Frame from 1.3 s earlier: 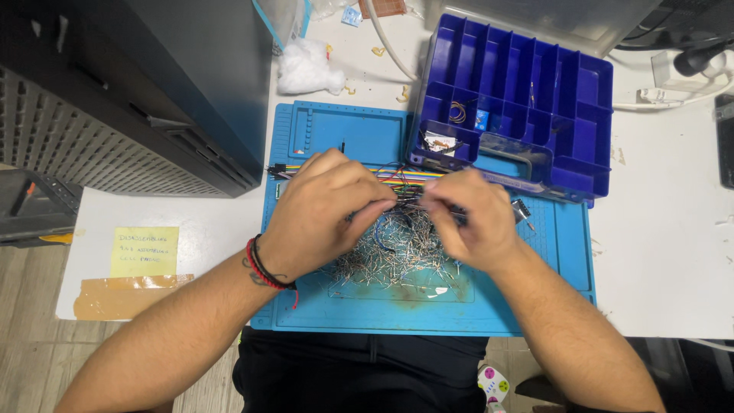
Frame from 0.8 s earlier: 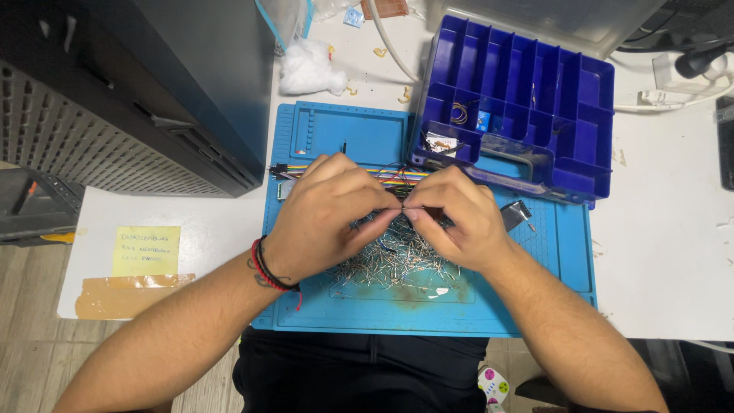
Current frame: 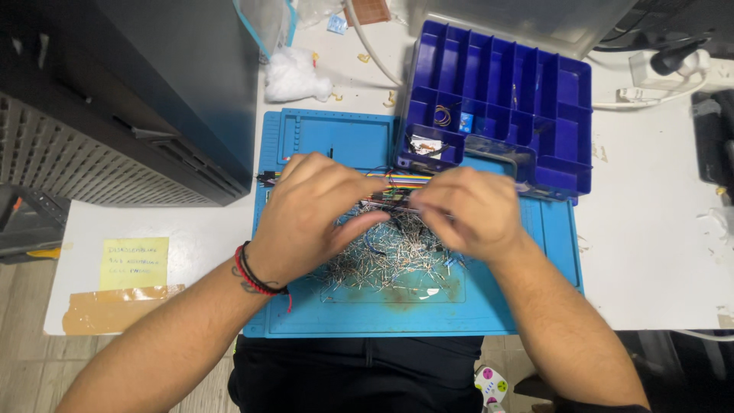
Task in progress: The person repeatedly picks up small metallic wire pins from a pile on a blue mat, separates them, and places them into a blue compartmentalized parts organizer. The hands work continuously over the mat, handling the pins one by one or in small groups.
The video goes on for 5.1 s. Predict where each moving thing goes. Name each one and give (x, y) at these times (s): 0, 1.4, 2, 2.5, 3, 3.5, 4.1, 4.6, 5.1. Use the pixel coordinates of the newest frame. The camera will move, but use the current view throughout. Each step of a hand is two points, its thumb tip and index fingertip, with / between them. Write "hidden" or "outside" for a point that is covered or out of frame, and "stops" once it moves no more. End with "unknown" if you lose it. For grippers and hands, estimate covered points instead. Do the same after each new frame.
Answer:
short blue wire: (374, 249) hidden (412, 196) (388, 196) (388, 202) (383, 195) (383, 199) (387, 203) (453, 112)
left hand: (380, 213)/(386, 187) (373, 225)/(365, 220) (389, 236)/(404, 227) (374, 200)/(392, 192) (377, 208)/(392, 202) (376, 199)/(381, 183) (373, 200)/(385, 186) (375, 202)/(392, 194) (372, 196)/(377, 169)
right hand: (416, 199)/(416, 199) (398, 215)/(396, 198) (433, 167)/(432, 163) (383, 220)/(381, 218) (399, 195)/(390, 192) (395, 197)/(389, 195) (388, 210)/(387, 196) (389, 206)/(392, 201) (465, 113)/(460, 109)

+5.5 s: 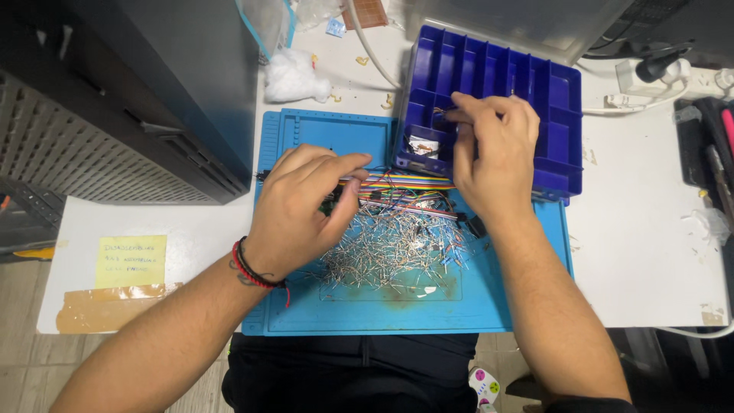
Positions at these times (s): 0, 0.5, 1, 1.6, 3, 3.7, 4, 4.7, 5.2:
thin metal wire pin: hidden hidden hidden (389, 206) (467, 140) hidden hidden hidden hidden
left hand: (352, 178)/(369, 162) (335, 215)/(342, 211) (342, 199)/(343, 191) (351, 199)/(354, 202) (358, 184)/(356, 181) (362, 224)/(366, 202) (349, 216)/(352, 208) (359, 204)/(347, 205) (383, 213)/(387, 201)
right hand: (466, 123)/(452, 97) (444, 140)/(444, 108) (395, 206)/(395, 199) (397, 208)/(399, 207) (482, 135)/(478, 138) (498, 111)/(508, 87) (413, 202)/(414, 204) (390, 224)/(394, 202) (390, 208)/(394, 204)

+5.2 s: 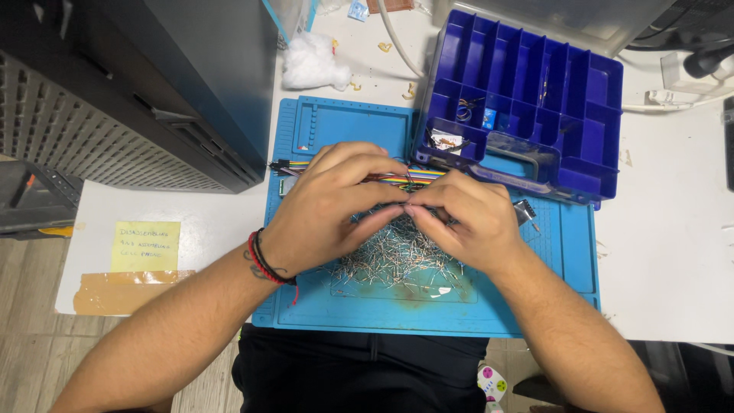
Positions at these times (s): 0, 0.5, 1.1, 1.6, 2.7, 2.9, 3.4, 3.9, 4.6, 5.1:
thin metal wire pin: (406, 205) (408, 208) (410, 208) (412, 212) (412, 226) (413, 228) (413, 217) (550, 83) hidden hidden
left hand: (402, 211)/(407, 199) (400, 211)/(406, 205) (401, 210)/(410, 206) (402, 216)/(412, 209) (404, 227)/(406, 223) (404, 229)/(408, 228) (405, 218)/(407, 208) (393, 192)/(396, 177) (380, 228)/(371, 222) (385, 217)/(375, 222)
right hand: (409, 205)/(414, 201) (411, 208)/(415, 201) (413, 207)/(421, 206) (413, 210)/(422, 206) (412, 224)/(421, 222) (413, 227)/(418, 226) (421, 215)/(425, 213) (551, 90)/(555, 96) (438, 198)/(439, 200) (417, 216)/(423, 215)

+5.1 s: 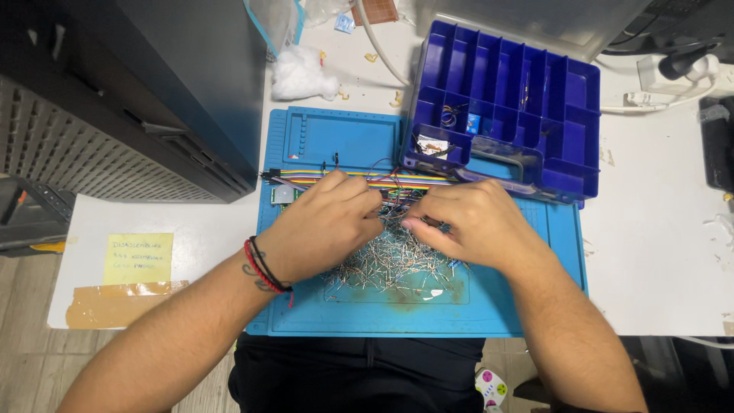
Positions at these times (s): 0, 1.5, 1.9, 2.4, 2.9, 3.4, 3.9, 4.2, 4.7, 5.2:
left hand: (375, 224)/(366, 229) (386, 210)/(387, 207) (389, 215)/(393, 213) (387, 210)/(390, 210) (391, 215)/(395, 218) (393, 218)/(402, 216) (391, 212)/(397, 207) (388, 210)/(394, 204) (382, 206)/(392, 202) (382, 204)/(393, 204)
right hand: (406, 221)/(412, 220) (405, 208)/(406, 208) (403, 208)/(403, 206) (407, 208)/(403, 205) (405, 207)/(406, 208) (404, 205)/(408, 203) (408, 199)/(406, 205) (406, 199)/(405, 201) (403, 205)/(402, 209) (401, 205)/(398, 208)

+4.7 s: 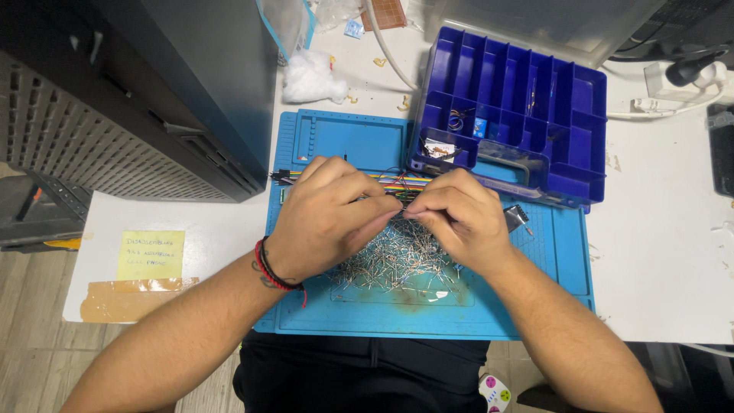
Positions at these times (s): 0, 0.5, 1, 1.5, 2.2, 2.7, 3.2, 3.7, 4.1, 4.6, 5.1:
thin metal wire pin: (404, 210) (402, 211) (406, 208) (540, 97) hidden hidden hidden hidden hidden hidden hidden
left hand: (389, 207)/(400, 203) (390, 205)/(401, 205) (388, 202)/(398, 200) (387, 194)/(385, 194) (393, 242)/(384, 231) (413, 231)/(410, 223) (396, 225)/(387, 224) (397, 220)/(400, 212) (395, 212)/(405, 208) stops
right hand: (410, 206)/(410, 210) (408, 206)/(406, 209) (414, 202)/(415, 207) (550, 105)/(549, 101) (517, 129)/(542, 150) (453, 165)/(459, 156) (439, 182)/(441, 171) (409, 216)/(411, 215) stops

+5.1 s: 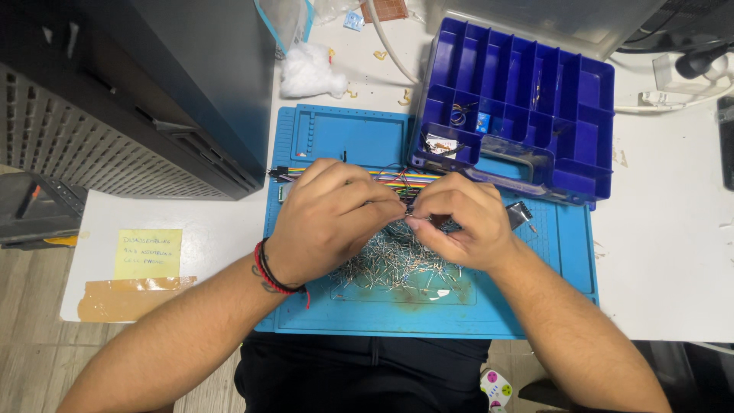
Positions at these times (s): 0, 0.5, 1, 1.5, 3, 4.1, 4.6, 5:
left hand: (397, 208)/(400, 210) (398, 217)/(401, 212) (397, 215)/(400, 210) (400, 215)/(407, 207) (409, 218)/(415, 203) (404, 210)/(402, 201) (393, 208)/(396, 209) (400, 218)/(398, 217)
right hand: (408, 216)/(413, 215) (408, 217)/(415, 220) (408, 217)/(413, 218) (414, 212)/(421, 211) (413, 200)/(419, 195) (414, 205)/(418, 200) (410, 211)/(408, 209) (410, 212)/(408, 206)

